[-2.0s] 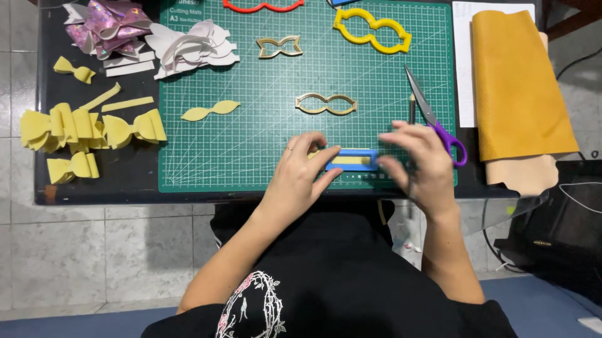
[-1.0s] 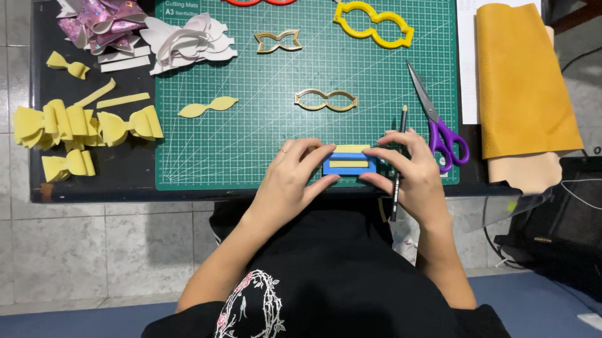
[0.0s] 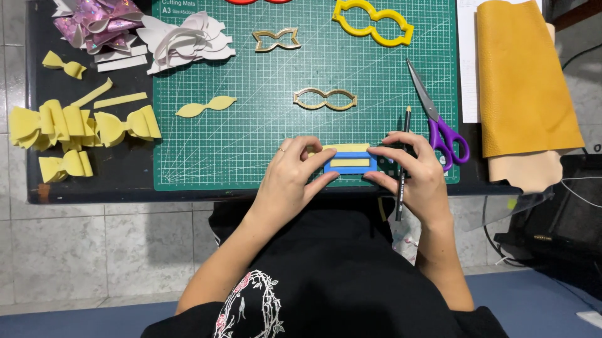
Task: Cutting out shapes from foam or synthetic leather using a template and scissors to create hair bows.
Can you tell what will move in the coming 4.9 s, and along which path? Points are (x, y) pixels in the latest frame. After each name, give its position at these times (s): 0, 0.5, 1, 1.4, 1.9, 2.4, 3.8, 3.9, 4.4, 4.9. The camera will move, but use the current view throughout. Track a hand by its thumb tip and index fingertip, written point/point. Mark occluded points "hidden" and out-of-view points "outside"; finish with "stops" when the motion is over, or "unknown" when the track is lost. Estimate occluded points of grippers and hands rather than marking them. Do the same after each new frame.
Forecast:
blue rectangular template: (350, 162) (350, 162) (352, 161) (389, 139) (310, 157) stops
black pencil: (404, 163) (402, 164) (403, 164) (437, 160) (362, 156) stops
left hand: (335, 172)/(332, 154) (335, 172)/(333, 153) (337, 177)/(333, 147) (283, 161)/(277, 148) (297, 167)/(285, 143) (300, 167)/(288, 139) stops
right hand: (366, 171)/(372, 149) (367, 169)/(371, 148) (370, 168)/(375, 148) (399, 154)/(416, 132) (327, 163)/(332, 141) stops

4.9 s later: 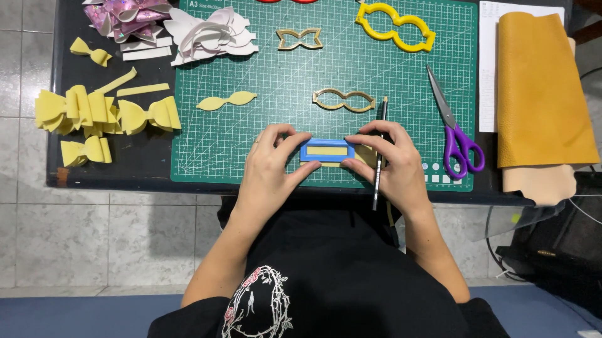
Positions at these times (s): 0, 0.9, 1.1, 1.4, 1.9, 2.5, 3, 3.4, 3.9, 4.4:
blue rectangular template: (327, 150) (328, 151) (329, 152) (324, 154) (326, 153) (325, 153) (321, 153) (327, 153) (372, 132) (332, 159)
black pencil: (380, 153) (413, 156) (429, 152) (380, 156) (392, 159) (391, 143) (382, 155) (380, 152) (427, 146) (385, 163)
left hand: (318, 163)/(308, 137) (331, 159)/(324, 141) (332, 161)/(326, 143) (327, 161)/(326, 142) (331, 161)/(324, 143) (331, 160)/(323, 141) (332, 161)/(324, 142) (330, 163)/(326, 141) (303, 171)/(291, 134) (329, 173)/(323, 141)
right hand: (345, 159)/(348, 138) (416, 153)/(390, 121) (384, 137)/(388, 139) (332, 154)/(350, 151) (348, 147)/(362, 151) (349, 144)/(361, 146) (334, 154)/(346, 151) (347, 157)/(348, 138) (386, 146)/(397, 126) (349, 167)/(353, 149)

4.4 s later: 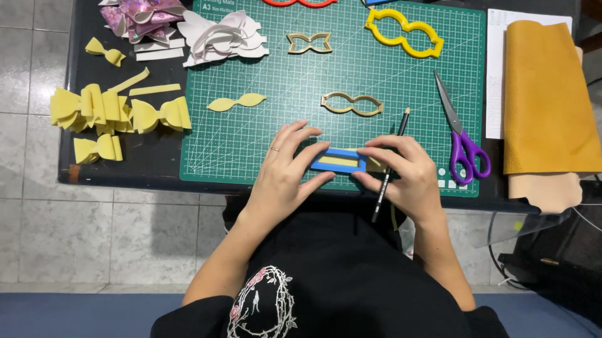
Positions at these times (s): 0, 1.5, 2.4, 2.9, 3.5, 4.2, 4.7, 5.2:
black pencil: (390, 165) (388, 163) (388, 162) (388, 163) (387, 162) (417, 164) (381, 176) (407, 172)
right hand: (355, 169)/(360, 151) (355, 168)/(358, 148) (354, 168)/(358, 148) (353, 169)/(358, 148) (354, 168)/(357, 149) (359, 162)/(379, 164) (332, 159)/(345, 165) (367, 160)/(378, 166)

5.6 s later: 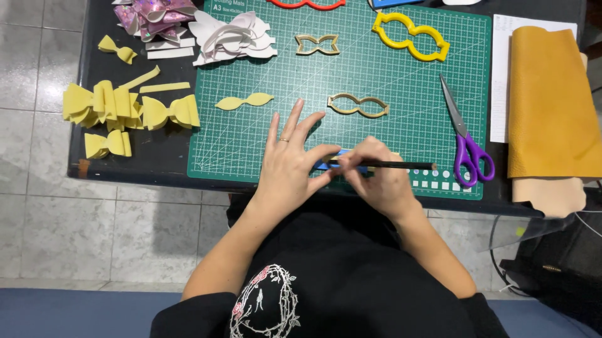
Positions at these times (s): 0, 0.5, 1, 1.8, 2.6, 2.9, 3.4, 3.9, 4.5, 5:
blue rectangular template: (337, 160) (334, 164) (253, 159) (266, 157) (314, 117) (306, 115) stops
black pencil: (386, 164) (491, 182) (478, 200) (466, 204) (450, 159) (442, 122) (430, 122) stops
purple-handled scissors: (464, 133) (464, 133) (464, 133) (464, 133) (464, 133) (464, 133) (464, 139) (464, 218) (388, 200) (389, 198)
yellow foam strip: (359, 160) (359, 160) (359, 160) (359, 160) (359, 160) (359, 160) (364, 163) (379, 141) (397, 152) (397, 155)
left hand: (339, 170)/(337, 150) (333, 176)/(328, 152) (254, 171)/(241, 154) (265, 168)/(255, 150) (312, 126)/(300, 106) (349, 170)/(337, 138) (347, 172)/(345, 149) (368, 144)/(365, 148) (386, 157)/(387, 156) (385, 159)/(389, 159)
right hand: (340, 159)/(350, 163) (458, 161)/(470, 160) (440, 173)/(448, 172) (439, 177)/(442, 169) (451, 162)/(451, 155) (436, 157)/(445, 145) (469, 178)/(484, 140) (438, 219)/(448, 212) (364, 237)/(367, 217) (362, 230)/(369, 210)

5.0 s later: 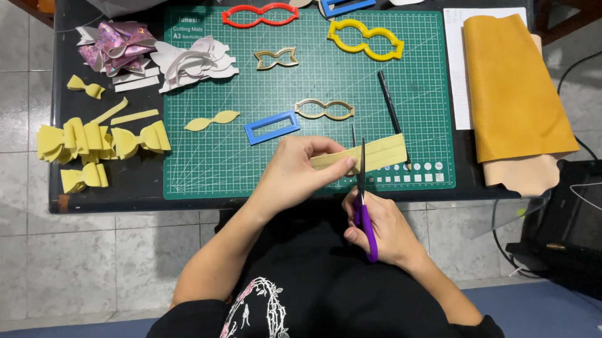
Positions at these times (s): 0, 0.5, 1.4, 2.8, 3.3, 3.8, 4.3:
purple-handled scissors: (362, 198) (362, 198) (363, 190) (387, 165) (356, 185) stops
yellow foam strip: (358, 156) (360, 155) (353, 160) (346, 133) (344, 122) (348, 121) (349, 123)
yellow foam offcut: hidden hidden (376, 149) (360, 132) stops
left hand: (349, 161)/(354, 160) (350, 161)/(355, 160) (353, 162)/(357, 159) (350, 157)/(351, 154) (346, 147)/(346, 143) (350, 147)/(350, 144) (351, 149)/(350, 146)
right hand: (340, 232)/(348, 212) (340, 227)/(355, 221) (338, 218)/(354, 213) (351, 189)/(354, 189) (331, 223)/(340, 203) (332, 220)/(341, 200) (333, 219)/(342, 200)

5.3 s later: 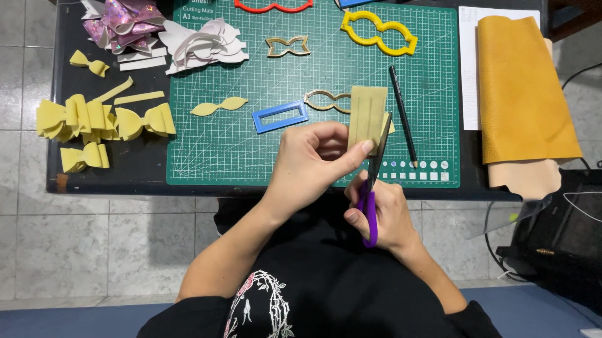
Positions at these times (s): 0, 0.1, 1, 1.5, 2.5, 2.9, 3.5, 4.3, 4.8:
yellow foam strip: (367, 119) (367, 119) (368, 127) (368, 128) (371, 136) (370, 137) (370, 147) (366, 153) (365, 156)

